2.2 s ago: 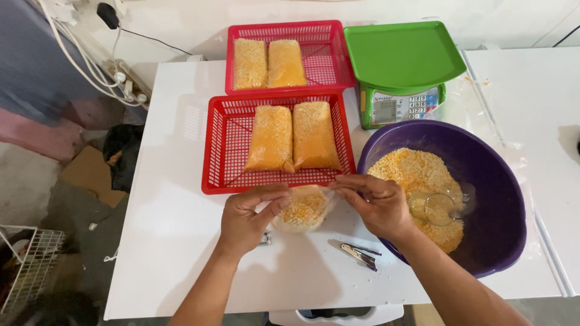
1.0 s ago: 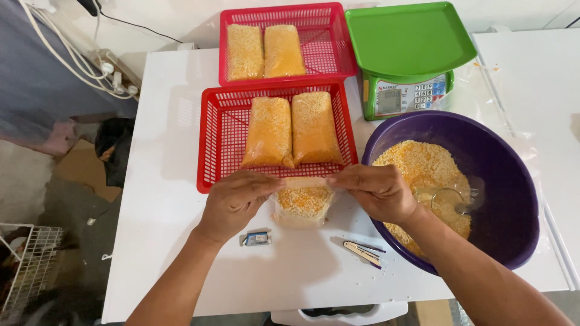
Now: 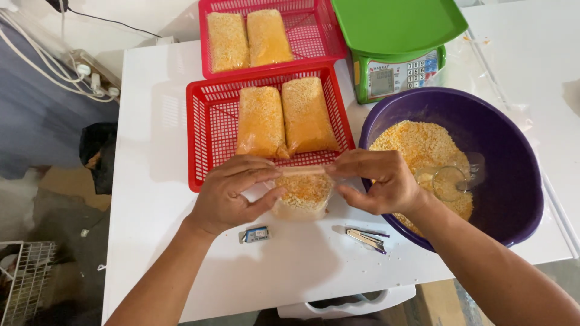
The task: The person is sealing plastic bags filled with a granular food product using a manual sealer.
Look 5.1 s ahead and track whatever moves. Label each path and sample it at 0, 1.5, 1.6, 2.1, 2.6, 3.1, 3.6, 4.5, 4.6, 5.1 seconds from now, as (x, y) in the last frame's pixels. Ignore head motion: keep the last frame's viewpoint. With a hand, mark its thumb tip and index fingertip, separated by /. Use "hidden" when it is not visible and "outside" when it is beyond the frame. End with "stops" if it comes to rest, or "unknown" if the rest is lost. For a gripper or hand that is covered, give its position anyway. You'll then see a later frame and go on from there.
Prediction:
left hand: (283, 191)/(278, 177) (282, 176)/(279, 154) (285, 181)/(280, 153) (266, 176)/(281, 159) (266, 180)/(274, 172) (266, 186)/(275, 177) (281, 174)/(277, 167) (280, 172)/(271, 167) (281, 172)/(273, 167) (273, 190)/(276, 181)
right hand: (341, 183)/(332, 173) (333, 172)/(330, 146) (334, 169)/(331, 149) (349, 169)/(334, 165) (347, 176)/(337, 171) (349, 181)/(338, 175) (331, 172)/(336, 165) (339, 172)/(339, 164) (341, 172)/(340, 166) (347, 184)/(337, 175)

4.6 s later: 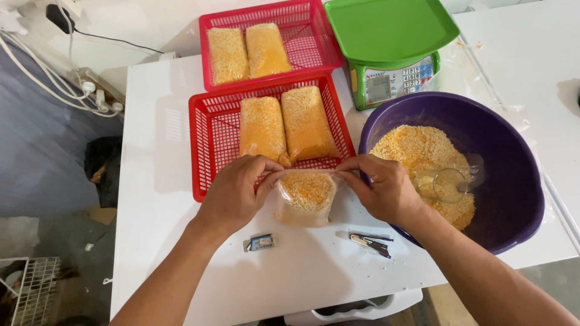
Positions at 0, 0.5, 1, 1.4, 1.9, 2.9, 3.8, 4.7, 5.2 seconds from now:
clear plastic bag of yellow grain: (305, 197) (307, 200) (308, 200) (306, 199) (307, 197) (305, 199) (302, 193) (291, 191) (293, 193)
left hand: (283, 177)/(276, 172) (276, 195)/(279, 186) (272, 196)/(285, 188) (278, 197)/(284, 186) (291, 186)/(284, 182) (286, 184)/(279, 177) (280, 174)/(278, 171) (252, 174)/(256, 164) (257, 184)/(259, 180)
right hand: (341, 176)/(341, 170) (348, 187)/(338, 178) (338, 191)/(334, 183) (343, 192)/(334, 185) (330, 185)/(335, 179) (338, 190)/(337, 182) (333, 169)/(332, 163) (327, 162)/(308, 150) (326, 178)/(311, 166)

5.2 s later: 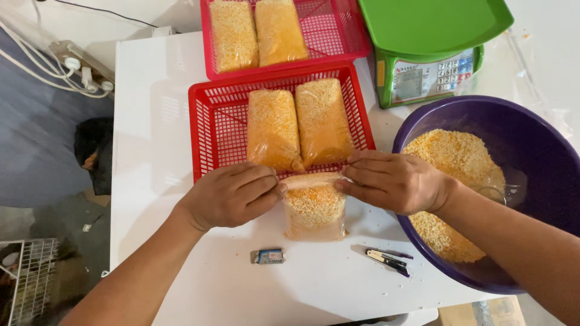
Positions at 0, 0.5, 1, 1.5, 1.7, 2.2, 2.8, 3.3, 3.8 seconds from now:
left hand: (274, 195)/(277, 190) (275, 197)/(285, 191) (276, 192)/(285, 185) (278, 193)/(287, 180) (279, 192)/(289, 181) (298, 196)/(290, 185) (295, 188)/(282, 186) (291, 190)/(291, 182) (291, 192)/(292, 183)
right hand: (353, 190)/(337, 178) (361, 195)/(345, 180) (362, 188)/(347, 179) (361, 186)/(349, 178) (359, 186)/(350, 181) (346, 188)/(351, 183) (348, 192)/(347, 186) (344, 189)/(345, 182) (341, 185)/(346, 177)

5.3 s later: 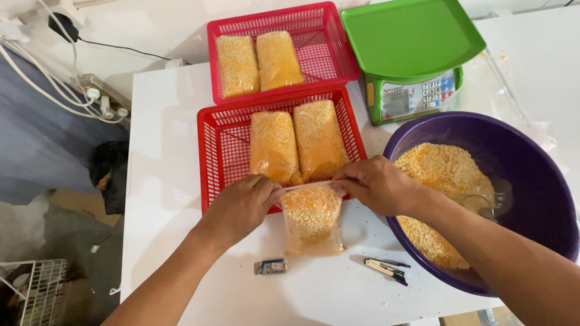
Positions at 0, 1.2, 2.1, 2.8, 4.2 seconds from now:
clear plastic bag of yellow grain: (313, 218) (308, 218) (309, 215) (303, 159) (307, 156)
left hand: (281, 195)/(272, 195) (268, 219)/(277, 209) (273, 213)/(267, 207) (270, 123)/(262, 122) (275, 152)/(270, 147)
right hand: (337, 186)/(337, 183) (353, 213)/(332, 198) (347, 199)/(340, 190) (324, 115)/(321, 113) (336, 141)/(322, 127)

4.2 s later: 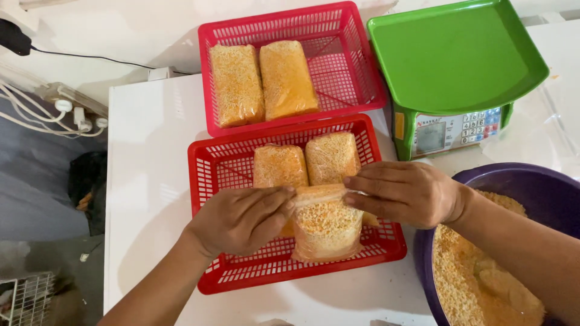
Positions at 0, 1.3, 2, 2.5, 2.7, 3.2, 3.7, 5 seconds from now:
clear plastic bag of yellow grain: (326, 224) (334, 234) (331, 231) (330, 234) (332, 235) (337, 238) (344, 236) (355, 247)
left hand: (287, 213)/(280, 207) (291, 232)/(307, 219) (292, 228)/(296, 208) (286, 236)/(291, 224) (275, 240)/(294, 226) (336, 230)/(327, 209) (329, 228)/(322, 226) (348, 247)/(344, 243)
right hand: (364, 205)/(347, 190) (354, 209)/(352, 187) (366, 217)/(359, 200) (368, 221)/(359, 204) (366, 224)/(357, 208) (373, 230)/(363, 212) (375, 234)/(367, 212) (391, 243)/(378, 236)

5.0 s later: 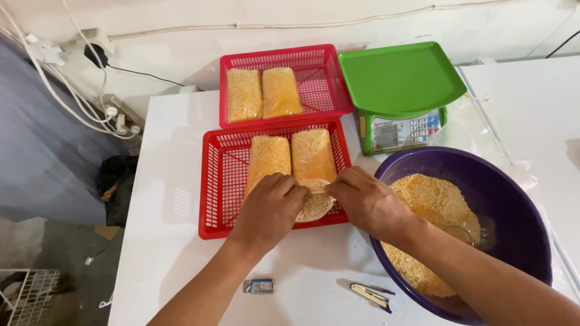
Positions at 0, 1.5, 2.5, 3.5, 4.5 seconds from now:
right hand: (340, 199)/(329, 192) (329, 202)/(322, 196) (319, 191)/(317, 171) (325, 199)/(321, 184) (325, 191)/(325, 185)

